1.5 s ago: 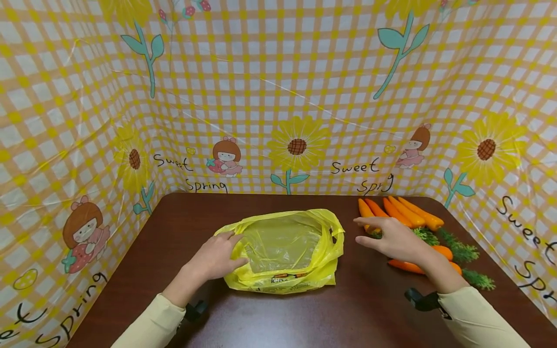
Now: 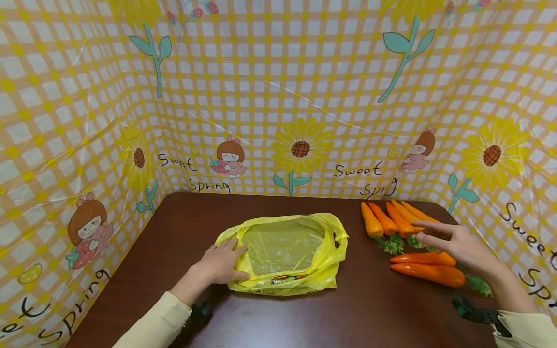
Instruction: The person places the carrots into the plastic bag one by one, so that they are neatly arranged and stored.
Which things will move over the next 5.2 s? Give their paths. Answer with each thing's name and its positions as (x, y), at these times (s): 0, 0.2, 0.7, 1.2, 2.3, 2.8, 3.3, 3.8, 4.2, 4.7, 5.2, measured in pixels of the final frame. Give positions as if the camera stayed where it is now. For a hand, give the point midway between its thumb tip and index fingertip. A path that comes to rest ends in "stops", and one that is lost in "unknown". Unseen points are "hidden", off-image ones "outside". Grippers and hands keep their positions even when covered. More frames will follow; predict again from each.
orange carrot with green top: (432, 274) (432, 274) (432, 274) (432, 274) (432, 274) (420, 269) (420, 273) stops
right hand: (427, 228) (430, 229) (437, 237) (444, 247) (456, 264) (456, 265) (455, 268) (454, 271) stops

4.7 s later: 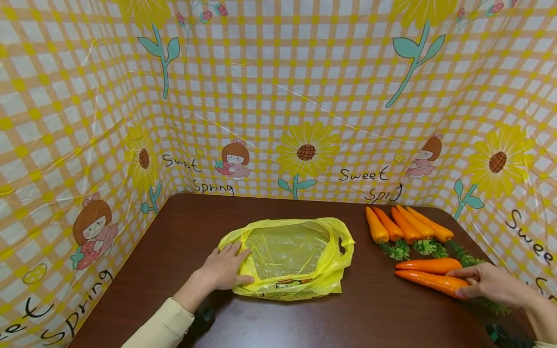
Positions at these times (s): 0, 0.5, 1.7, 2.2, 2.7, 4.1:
orange carrot with green top: (437, 282) (437, 283) (419, 259) (396, 247) (369, 234) (303, 224)
right hand: (460, 278) (460, 281) (439, 255) (420, 244) (392, 234) (328, 225)

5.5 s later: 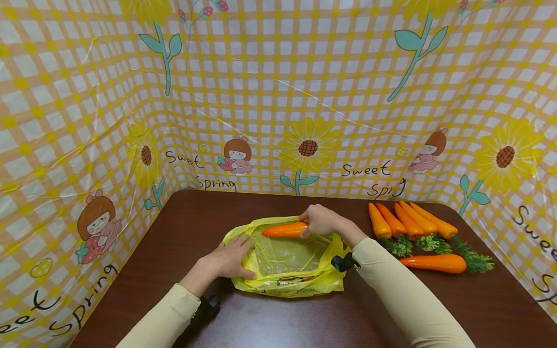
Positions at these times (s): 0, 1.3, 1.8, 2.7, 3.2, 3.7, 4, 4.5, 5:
right hand: (313, 227) (316, 225) (314, 223) (332, 225) (352, 226) (377, 228) (392, 230) (417, 230) (431, 234)

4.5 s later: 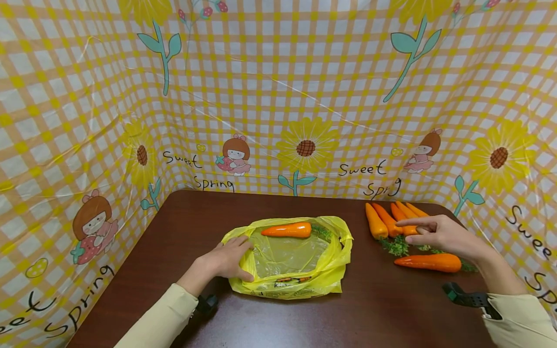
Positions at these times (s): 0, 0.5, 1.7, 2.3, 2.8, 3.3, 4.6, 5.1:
right hand: (414, 229) (427, 233) (449, 246) (456, 252) (453, 255) (454, 258) (459, 264) (459, 264)

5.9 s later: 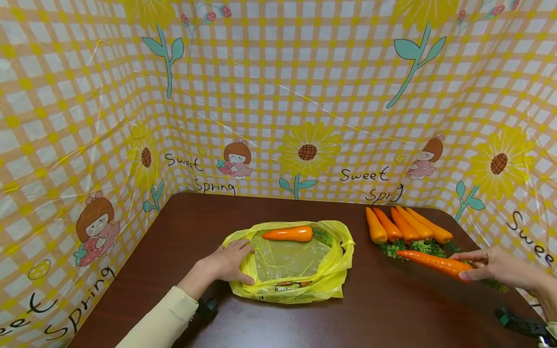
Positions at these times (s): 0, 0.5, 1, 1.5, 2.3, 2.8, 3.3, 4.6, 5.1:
orange carrot with green top: (438, 263) (435, 254) (416, 243) (397, 235) (362, 227) (336, 225) (312, 226) (285, 236) (290, 242)
right hand: (466, 262) (462, 253) (444, 240) (424, 233) (386, 227) (362, 225) (339, 225) (310, 234) (315, 239)

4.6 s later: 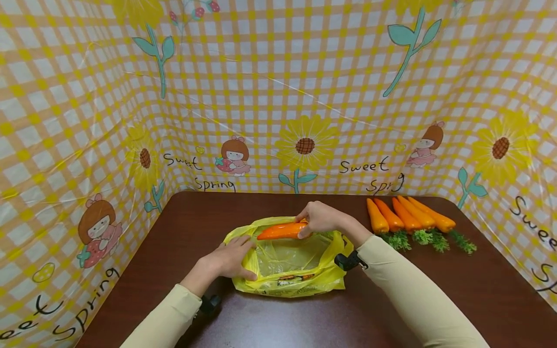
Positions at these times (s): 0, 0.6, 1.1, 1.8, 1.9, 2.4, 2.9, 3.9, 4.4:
orange carrot with green top: (285, 231) (291, 237) stops
right hand: (310, 228) (316, 233) (316, 235) (316, 235) (315, 235) (313, 232) (326, 220) (371, 201) (386, 202)

